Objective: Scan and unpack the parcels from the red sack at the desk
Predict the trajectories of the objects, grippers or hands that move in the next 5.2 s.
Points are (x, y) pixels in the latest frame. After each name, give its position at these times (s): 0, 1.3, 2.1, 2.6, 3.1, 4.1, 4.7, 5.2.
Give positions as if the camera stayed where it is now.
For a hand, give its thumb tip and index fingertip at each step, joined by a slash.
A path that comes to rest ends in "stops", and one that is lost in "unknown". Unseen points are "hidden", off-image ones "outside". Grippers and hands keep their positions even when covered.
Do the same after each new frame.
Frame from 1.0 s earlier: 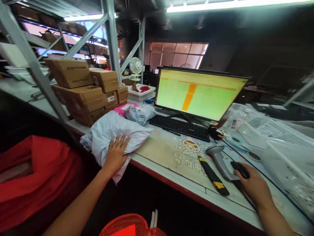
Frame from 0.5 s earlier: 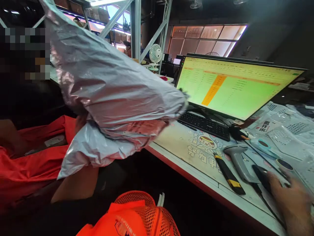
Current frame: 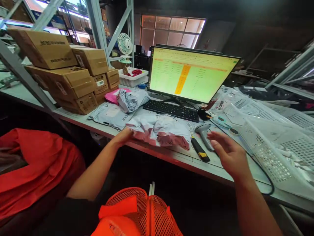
gray plastic mailer bag: (159, 130) (157, 135) (155, 139) (158, 142) (157, 139) (159, 141) (159, 142) (162, 117)
gray barcode scanner: (204, 135) (203, 131) (180, 133) (203, 127) (178, 138) hidden hidden (197, 132)
left hand: (139, 128)/(137, 129) (175, 154)/(176, 141) (178, 165)/(179, 150) (163, 174)/(168, 150) (161, 166)/(168, 152) (151, 165)/(165, 152) (151, 167)/(163, 152) (130, 103)/(132, 110)
right hand: (210, 139)/(209, 132) (198, 134)/(207, 134) (183, 139)/(184, 138) (199, 136)/(203, 136) (185, 148)/(185, 145) (188, 117)/(187, 117) (180, 114)/(183, 114) (191, 147)/(191, 141)

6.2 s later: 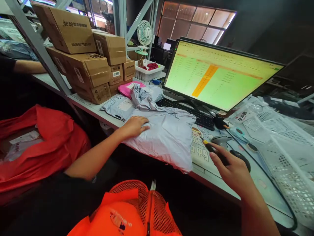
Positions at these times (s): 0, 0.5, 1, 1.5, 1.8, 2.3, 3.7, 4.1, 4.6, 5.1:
black and yellow utility knife: (216, 153) (189, 140) (205, 154) (212, 165) (212, 165) (212, 165) (220, 152) (182, 147) (207, 151) (221, 173)
cream bag with black lettering: hidden hidden hidden hidden hidden hidden (173, 145) (173, 143) (171, 137) (170, 135)
left hand: (150, 125)/(149, 122) (149, 123)/(148, 126) (169, 129)/(167, 121) (167, 136)/(165, 130) (169, 134)/(165, 132) (171, 127)/(166, 131) (157, 133)/(156, 134) (159, 132)/(159, 133) (164, 129)/(162, 125) (170, 126)/(168, 129)
right hand: (209, 152)/(205, 143) (186, 142)/(184, 137) (203, 152)/(204, 147) (165, 149)/(164, 141) (166, 150)/(164, 144) (166, 144)/(168, 134) (217, 155)/(218, 147) (180, 150)/(177, 140) (207, 152)/(208, 146) (167, 141)/(168, 129)

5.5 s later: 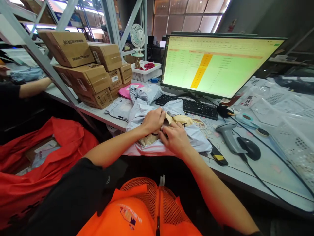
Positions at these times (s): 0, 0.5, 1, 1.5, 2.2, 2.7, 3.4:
gray plastic mailer bag: (167, 128) (179, 128) (169, 134) (168, 136) (171, 138) stops
cream bag with black lettering: (168, 126) (168, 134) (174, 134) (175, 136) (175, 137) (174, 134) (174, 137)
left hand: (165, 112)/(163, 115) (159, 95)/(154, 99) (167, 97)/(162, 100) (172, 106)/(166, 108) (163, 111)/(165, 110) (161, 103)/(161, 104) (173, 152)/(179, 135)
right hand: (159, 131)/(163, 135) (169, 173)/(174, 184) (181, 172)/(187, 181) (182, 170)/(186, 174) (185, 165)/(188, 166) (185, 165)/(188, 166) (183, 166)/(186, 166)

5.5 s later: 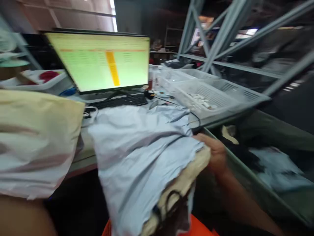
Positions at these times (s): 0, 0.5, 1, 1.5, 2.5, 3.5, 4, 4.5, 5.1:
gray barcode scanner: (160, 111) (160, 111) (160, 111) (156, 110) (157, 109) (158, 111) (152, 107) (156, 107) (160, 112)
white and yellow zip pouch: hidden hidden (125, 130) (120, 137) (104, 109) (107, 135) (113, 133) (110, 134) (109, 135)
lilac bra: hidden hidden (96, 136) (91, 133) hidden (68, 142) stops

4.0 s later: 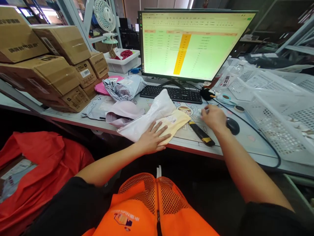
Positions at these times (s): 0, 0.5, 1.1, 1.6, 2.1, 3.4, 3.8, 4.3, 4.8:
gray barcode scanner: (208, 111) (211, 114) (219, 122) (210, 116) (211, 124) stops
white and yellow zip pouch: (157, 121) (155, 121) (154, 121) (154, 124) (155, 127) (155, 110) (143, 121) (154, 115) (158, 132)
left hand: (165, 148)/(170, 136) (166, 150)/(172, 136) (167, 149)/(172, 136) (168, 151)/(173, 137) (139, 118)/(137, 119) (130, 102)/(130, 104) (139, 107)/(141, 105) (117, 103)/(116, 106) unknown
right hand: (200, 110)/(203, 110) (207, 119)/(213, 120) (203, 121)/(210, 127) (209, 121)/(217, 116) (179, 124)/(175, 117) (181, 99)/(180, 99) (142, 107)/(141, 107) (195, 110)/(198, 110) (176, 117)/(176, 120)

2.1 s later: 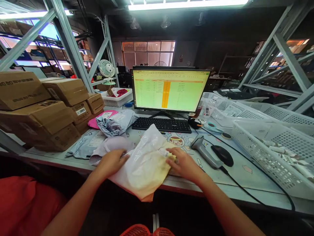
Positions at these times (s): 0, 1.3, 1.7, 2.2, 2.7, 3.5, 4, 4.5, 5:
white and yellow zip pouch: (145, 164) (141, 148) (127, 164) (140, 154) (145, 175) (154, 167) (169, 166) (174, 148) (172, 147)
lilac bra: (112, 147) (112, 147) (112, 147) (112, 147) (112, 147) (112, 147) (112, 147) (120, 153) (107, 149)
left hand: (128, 154)/(126, 154) (116, 143)/(116, 144) (123, 149)/(126, 147) (101, 146)/(102, 147) unknown
right hand: (168, 159)/(165, 150) (165, 136)/(165, 135) (126, 150)/(126, 148) (179, 148)/(182, 146) (160, 157)/(162, 159) (170, 143)/(171, 142) (183, 136)/(184, 134) (184, 127)/(186, 123) (181, 124)/(183, 122)

